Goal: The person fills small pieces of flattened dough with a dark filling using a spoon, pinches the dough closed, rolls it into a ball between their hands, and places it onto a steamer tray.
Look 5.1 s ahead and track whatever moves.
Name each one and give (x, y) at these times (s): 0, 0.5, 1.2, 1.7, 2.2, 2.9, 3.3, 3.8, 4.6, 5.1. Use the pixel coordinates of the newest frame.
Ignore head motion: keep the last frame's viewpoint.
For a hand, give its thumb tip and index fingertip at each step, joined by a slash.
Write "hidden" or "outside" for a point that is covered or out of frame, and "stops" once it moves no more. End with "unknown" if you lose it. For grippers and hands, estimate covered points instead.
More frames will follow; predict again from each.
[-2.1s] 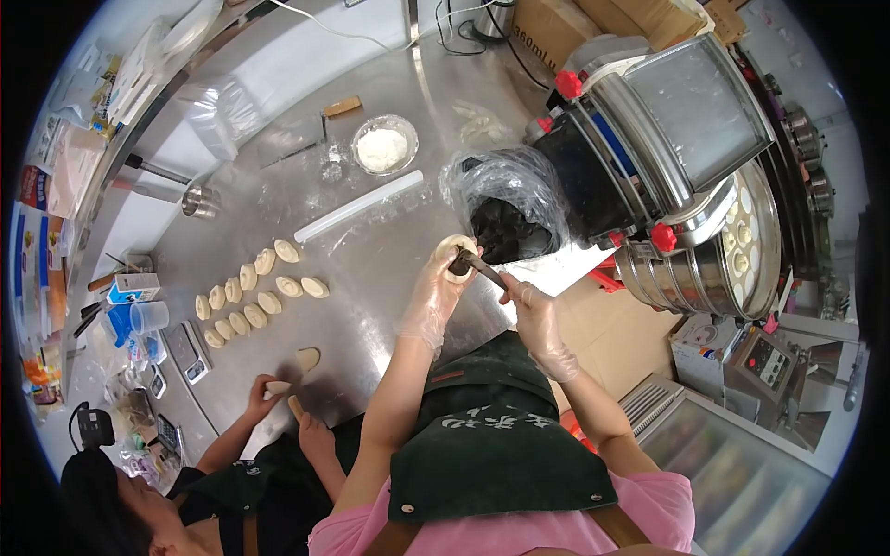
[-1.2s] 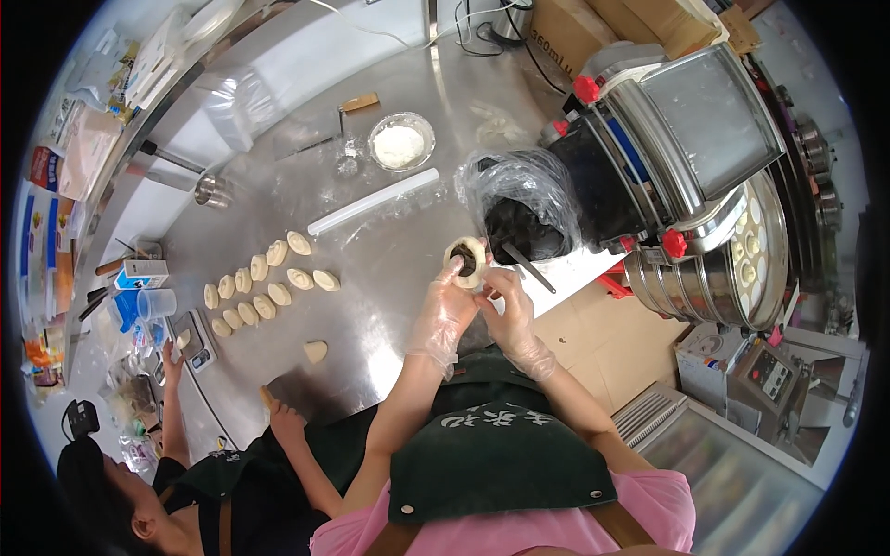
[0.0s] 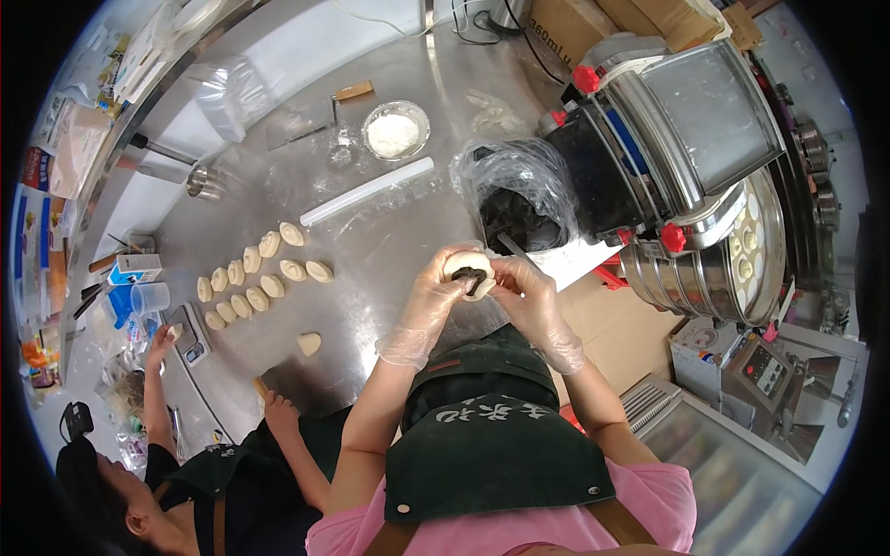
left hand: (474, 278)/(473, 249) (471, 280)/(478, 256) (465, 271)/(452, 236) (471, 282)/(472, 248) (473, 279)/(475, 251) (462, 274)/(458, 240) (459, 271)/(461, 242) (470, 276)/(478, 243) (468, 270)/(468, 238) (489, 280)/(477, 232)
right hand: (488, 291)/(489, 266) (485, 292)/(484, 272) (483, 287)/(482, 267) (478, 289)/(482, 269) (474, 293)/(480, 276) (474, 287)/(479, 269) (468, 281)/(475, 265) (473, 278)/(475, 268) stops

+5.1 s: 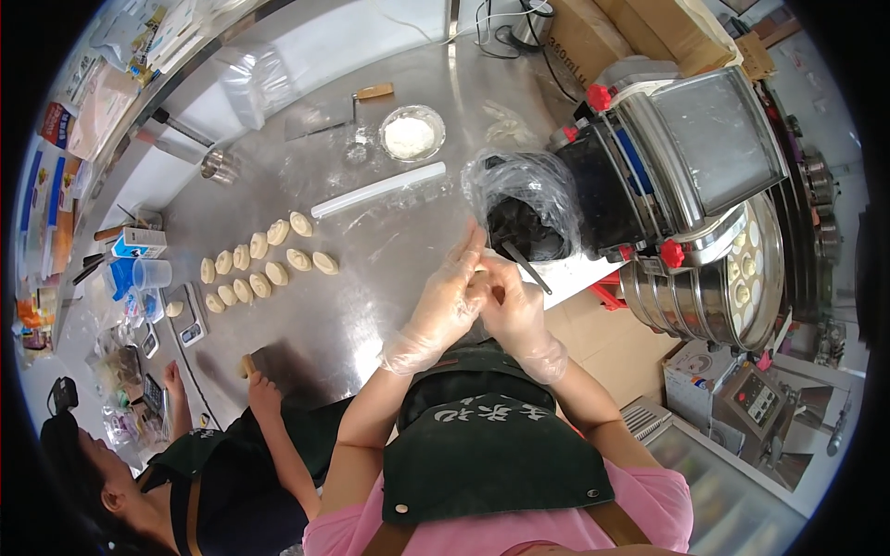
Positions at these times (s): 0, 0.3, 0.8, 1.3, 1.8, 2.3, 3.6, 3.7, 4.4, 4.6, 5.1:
dough bun with dark filling: (477, 277) (472, 273) (482, 290) (501, 301) (530, 299) (525, 307) (425, 313) (426, 313) (426, 316) stops
left hand: (491, 281)/(483, 235) (430, 247)/(479, 241) (481, 239)/(509, 273) (485, 247)/(534, 275) (498, 254)/(548, 270) (489, 315)/(525, 267) (408, 341)/(407, 302) (411, 341)/(410, 303) (399, 339)/(397, 304) (412, 335)/(410, 303) (410, 333)/(418, 300)
right hand: (479, 282)/(485, 267) (488, 283)/(494, 266) (508, 311)/(497, 294) (519, 308)/(506, 299) (541, 311)/(539, 288) (522, 318)/(532, 289) (441, 325)/(452, 285) (444, 320)/(449, 285) (451, 320)/(443, 286) stops

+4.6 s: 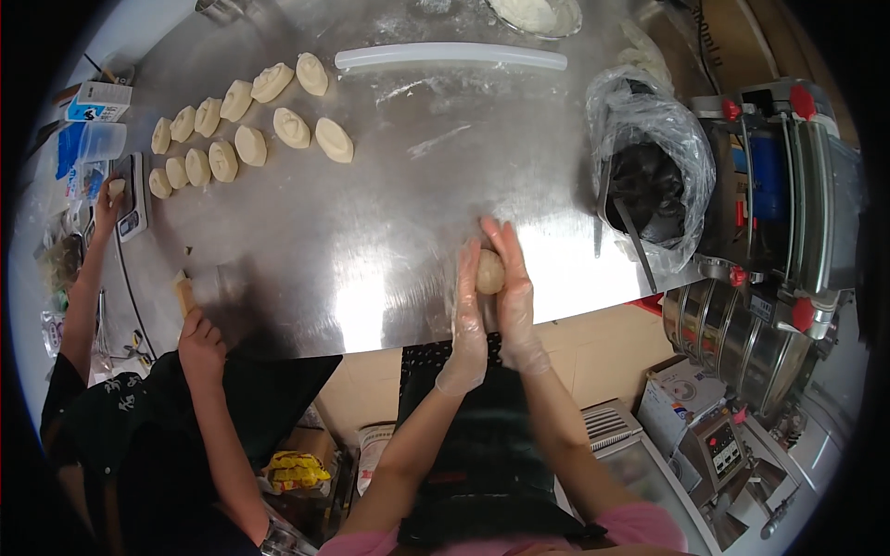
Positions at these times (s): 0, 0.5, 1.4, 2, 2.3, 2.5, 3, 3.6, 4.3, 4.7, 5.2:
dough bun with dark filling: (488, 271) (491, 276) (479, 265) (495, 264) (494, 248) (517, 275) (798, 359) (794, 261) (794, 262) hidden hidden
oval dough piece: (117, 188) (117, 188) (117, 188) (117, 188) (117, 188) (117, 188) (117, 188) (117, 188) (117, 188) (117, 188) (389, 115)
left hand: (467, 302)/(455, 237) (461, 295)/(468, 237) (336, 39)/(362, 39) (400, 305)/(415, 267) (398, 300)/(416, 271) (388, 289)/(413, 264) (452, 261)/(467, 244) (502, 297)/(498, 275) (493, 291)/(493, 269) (494, 273)/(501, 248) (364, 264)/(374, 243)
right hand: (537, 291)/(511, 227) (533, 294)/(507, 237) (495, 292)/(513, 241) (512, 298)/(531, 252) (484, 270)/(483, 259) (515, 284)/(519, 262) (791, 361)/(797, 347) (791, 262)/(793, 251) (804, 285)/(806, 273) (815, 378)/(811, 372) (412, 133)/(358, 91)

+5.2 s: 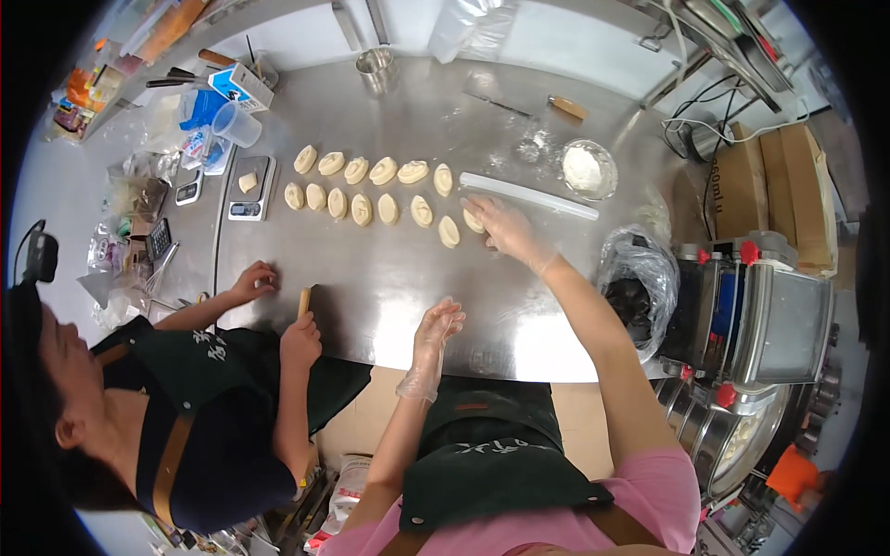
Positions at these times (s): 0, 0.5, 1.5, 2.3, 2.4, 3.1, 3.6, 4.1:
oval dough piece: (474, 218) (498, 295) (501, 300) (500, 306) (504, 312) (532, 322) (540, 321) (551, 315)
left hand: (448, 313)/(451, 303) (443, 303)/(447, 295) (469, 283)/(452, 268) (501, 307)/(498, 287) (500, 316)/(494, 288) (533, 322)/(535, 312) (542, 325)/(543, 310) (549, 319)/(553, 300)
right hand: (490, 239)/(468, 203) (499, 296)/(492, 274) (495, 332)/(502, 303) (504, 304)/(505, 294) (506, 312)/(507, 302) (604, 364)/(616, 350) (619, 355)/(627, 330) (609, 341)/(609, 328)

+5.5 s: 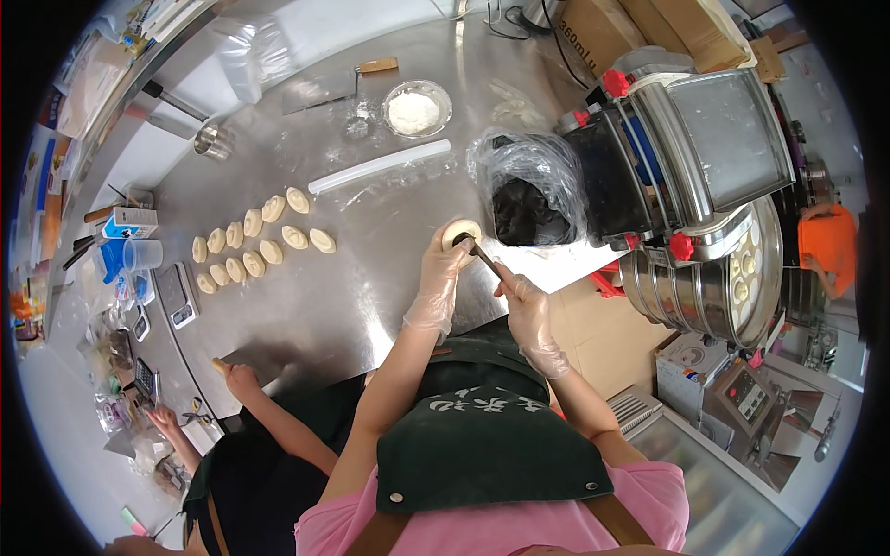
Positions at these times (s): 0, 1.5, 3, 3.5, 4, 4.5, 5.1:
flat metal filling spoon: (485, 260) (528, 240) (495, 257) (488, 243) (521, 233) (533, 251) (533, 251)
oval dough piece: (462, 238) (453, 243) (466, 239) (464, 236) (451, 241) (451, 249) (449, 256)
left hand: (468, 241)/(461, 222) (435, 230)/(453, 226) (461, 232)/(471, 219) (467, 235)/(469, 215) (456, 238)/(454, 223) (453, 245)/(453, 224) (452, 255)/(452, 231)
right hand: (504, 288)/(496, 265) (538, 257)/(530, 246) (519, 284)/(511, 261) (522, 272)/(513, 242) (524, 254)/(526, 231) (469, 267)/(473, 255) (471, 266)/(472, 250)

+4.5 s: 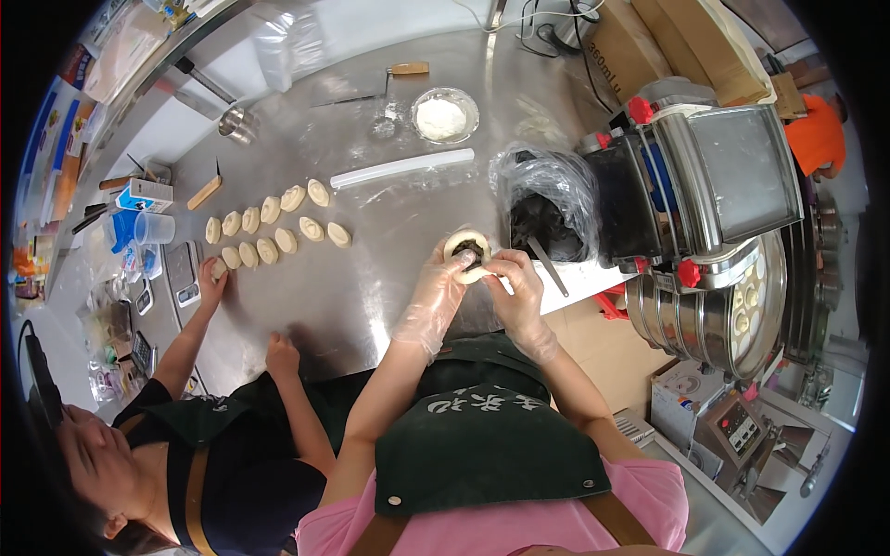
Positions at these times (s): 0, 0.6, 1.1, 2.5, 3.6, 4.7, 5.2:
right hand: (483, 275)/(489, 264) (485, 274)/(488, 259) (482, 274)/(481, 260) (477, 279)/(482, 247) (474, 277)/(479, 261) stops

